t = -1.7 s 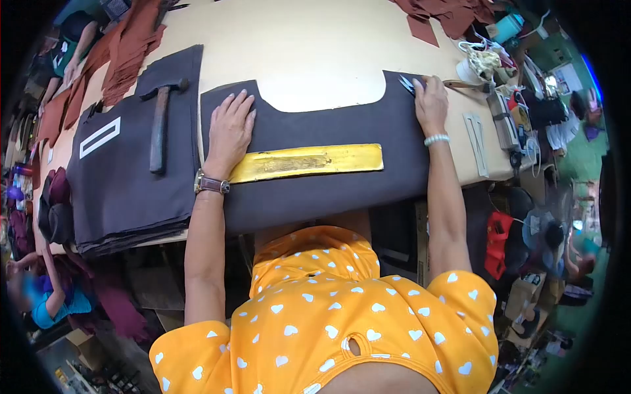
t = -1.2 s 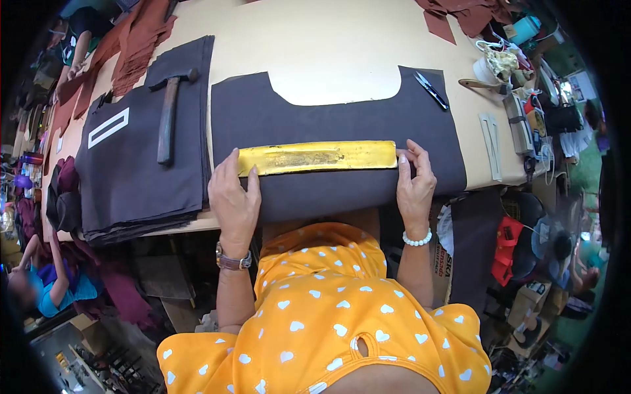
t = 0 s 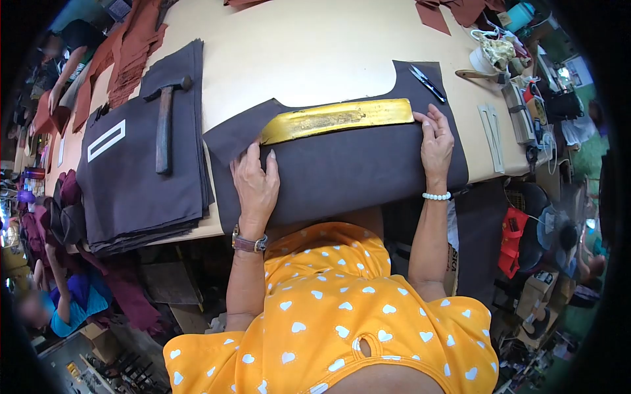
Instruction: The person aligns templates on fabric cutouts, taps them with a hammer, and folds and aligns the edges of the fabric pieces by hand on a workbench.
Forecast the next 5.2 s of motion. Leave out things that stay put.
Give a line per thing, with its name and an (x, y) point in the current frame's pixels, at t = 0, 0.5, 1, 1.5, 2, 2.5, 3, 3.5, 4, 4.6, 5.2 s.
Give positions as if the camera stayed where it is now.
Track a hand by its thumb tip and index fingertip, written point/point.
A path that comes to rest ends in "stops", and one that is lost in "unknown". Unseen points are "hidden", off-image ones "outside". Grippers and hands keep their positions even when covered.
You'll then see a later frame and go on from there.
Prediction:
white slotted rectangular template: (489, 139) (489, 139) (489, 139) (489, 139) (489, 139) (489, 139) (488, 128) (421, 101) (342, 145) stops
left hand: (270, 156)/(260, 137) (270, 152)/(259, 131) (271, 153)/(261, 133) (269, 154)/(260, 133) (269, 154)/(263, 133) (276, 150)/(278, 130) (286, 148)/(288, 123) (282, 126)/(284, 123) (290, 148)/(278, 107) (293, 150)/(282, 109) (293, 159)/(303, 144)
right hand: (428, 119)/(429, 109) (427, 119)/(429, 109) (426, 120)/(427, 109) (424, 120)/(429, 108) (422, 120)/(426, 108) (457, 124)/(459, 120) (496, 153)/(498, 151) (458, 121)/(463, 101) (382, 131)/(388, 112) (393, 136)/(405, 117) (386, 136)/(391, 135)

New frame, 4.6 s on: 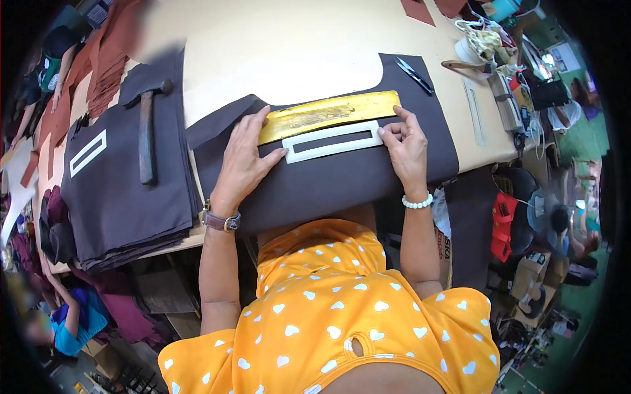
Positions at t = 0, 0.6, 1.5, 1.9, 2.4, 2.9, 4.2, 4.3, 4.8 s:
yellow metal ruler: (330, 113) (330, 113) (330, 113) (330, 113) (330, 113) (321, 105) (445, 97) stops
black thread snips: (415, 76) (415, 76) (415, 76) (415, 76) (430, 72) (459, 93) stops
white slotted rectangular template: (332, 142) (330, 141) (335, 141) (333, 141) (333, 141) (333, 141) (161, 136) (115, 146) (76, 160)
dark fabric cutout: (330, 175) (330, 175) (330, 175) (330, 175) (330, 175) (330, 175) (173, 190) (142, 194) (108, 188)
left hand: (282, 150)/(268, 108) (283, 159)/(292, 143) (283, 179)/(292, 153) (275, 186)/(274, 163) (256, 165)/(234, 145) (248, 161)/(220, 145) (82, 177)/(70, 157) (62, 179)/(49, 160) (44, 175)/(40, 169)
right hand: (384, 130)/(395, 110) (377, 130)/(381, 130) (316, 170)/(311, 145) (397, 148)/(398, 125) (437, 83)/(433, 79) (374, 119)/(376, 102) (326, 53)/(329, 49) (256, 56)/(258, 46) (153, 92)/(149, 75)

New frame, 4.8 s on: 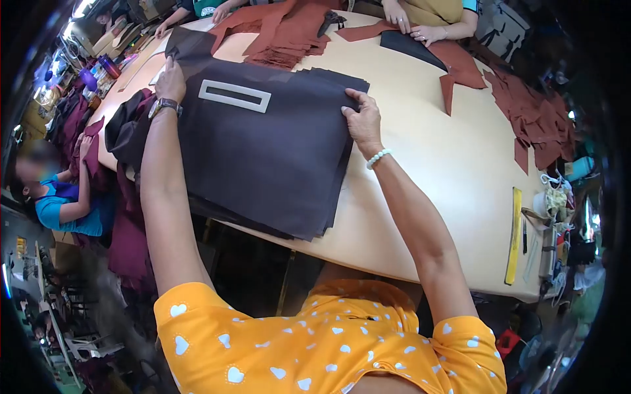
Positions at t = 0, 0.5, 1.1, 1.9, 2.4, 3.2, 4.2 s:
hammer: hidden hidden hidden (354, 137) (279, 214) (273, 197) (324, 112)
dark fabric cutout: (261, 148) (270, 152) (273, 154) (279, 144) stops
left hand: (174, 74)/(174, 65) (273, 96)/(255, 80) (275, 99)/(258, 84) (265, 103)/(257, 84) (267, 100)/(258, 82) (258, 106)/(255, 85) (282, 105)/(260, 84)
right hand: (343, 109)/(348, 92) (350, 100)/(349, 79) (350, 106)/(354, 89) (369, 111)/(365, 94) (276, 183)/(269, 173) (276, 159)/(271, 148) (327, 164)/(331, 141)

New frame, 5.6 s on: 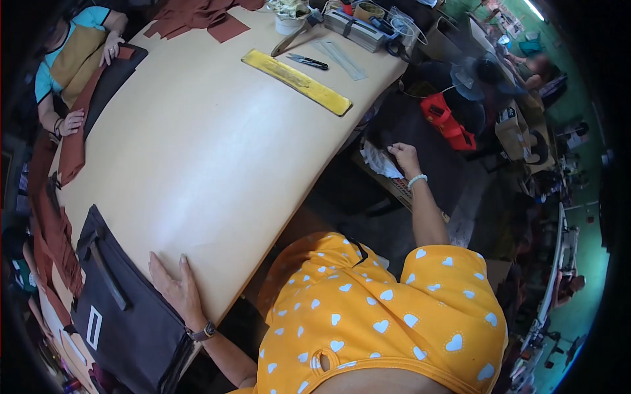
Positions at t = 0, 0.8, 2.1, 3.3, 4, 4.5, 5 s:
dark fabric cutout: (424, 148) (435, 145) (434, 155) (448, 177) (481, 160) (432, 164) (260, 209)
left hand: (181, 260)/(152, 253) (181, 259)/(154, 252) (333, 185)/(326, 152) (405, 159)/(408, 129) (482, 159)/(478, 144) (363, 69)/(359, 60) (103, 214)/(102, 206)
right hand: (389, 147)/(389, 148) (441, 145)/(438, 145) (408, 149)/(412, 144) (516, 255)/(518, 261) (488, 143)/(486, 128) (474, 189)/(469, 178) (340, 128)/(342, 128)

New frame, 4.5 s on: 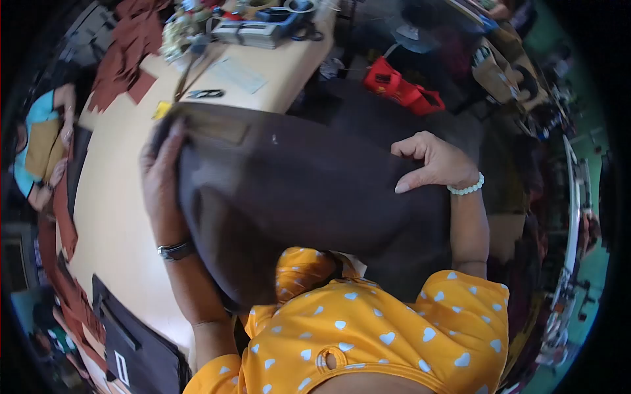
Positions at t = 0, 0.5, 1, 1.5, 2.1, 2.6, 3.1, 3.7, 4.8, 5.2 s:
dark fabric cutout: (301, 192) (192, 258) (163, 268) (147, 318) (125, 333) (154, 290) (156, 311) (160, 329) (151, 341) (149, 340)
left hand: (177, 126)/(180, 112) (96, 285)/(95, 278) (96, 288)/(100, 289) (119, 295)/(109, 281) (78, 325)/(77, 315) (97, 283)/(97, 274) (121, 285)/(113, 277) (126, 304)/(117, 297) (121, 323)/(113, 312) (120, 324)/(114, 314)
right hand: (401, 192)/(394, 176) (228, 165)/(235, 161) (177, 148)/(193, 143) (103, 289)/(107, 285) (109, 309)/(97, 288) (135, 208)/(143, 198) (115, 275)/(104, 262) (115, 295)/(119, 292) (115, 313)/(117, 310) (115, 315)/(117, 313)

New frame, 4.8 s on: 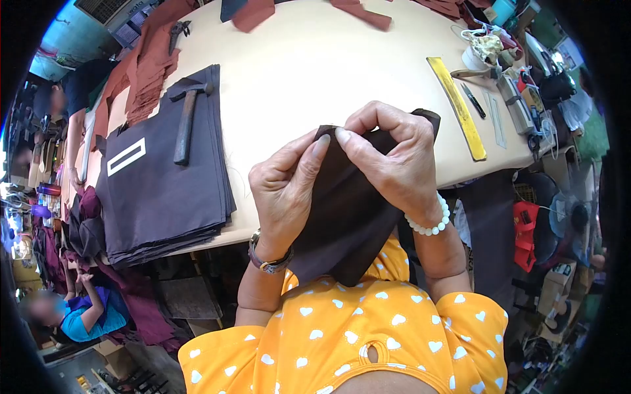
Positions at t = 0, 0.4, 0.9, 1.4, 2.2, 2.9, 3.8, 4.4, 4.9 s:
dark fabric cutout: (345, 212) (345, 208) (332, 185) (312, 153) (317, 166) (329, 166) (289, 14) (313, 89) (316, 120)
left hand: (321, 147)/(322, 127) (317, 146)/(318, 128) (256, 110)/(261, 103) (178, 84)/(184, 73) (174, 80)/(184, 72) (191, 75)/(200, 69) outside (260, 146)/(265, 140) (269, 191)/(268, 184)
right hand: (345, 134)/(348, 136) (341, 136)/(347, 138) (384, 146)/(392, 143) (435, 151)/(446, 131) (412, 150)/(426, 117) (428, 162)/(444, 137) outside (399, 141)/(392, 133) (399, 180)/(394, 173)

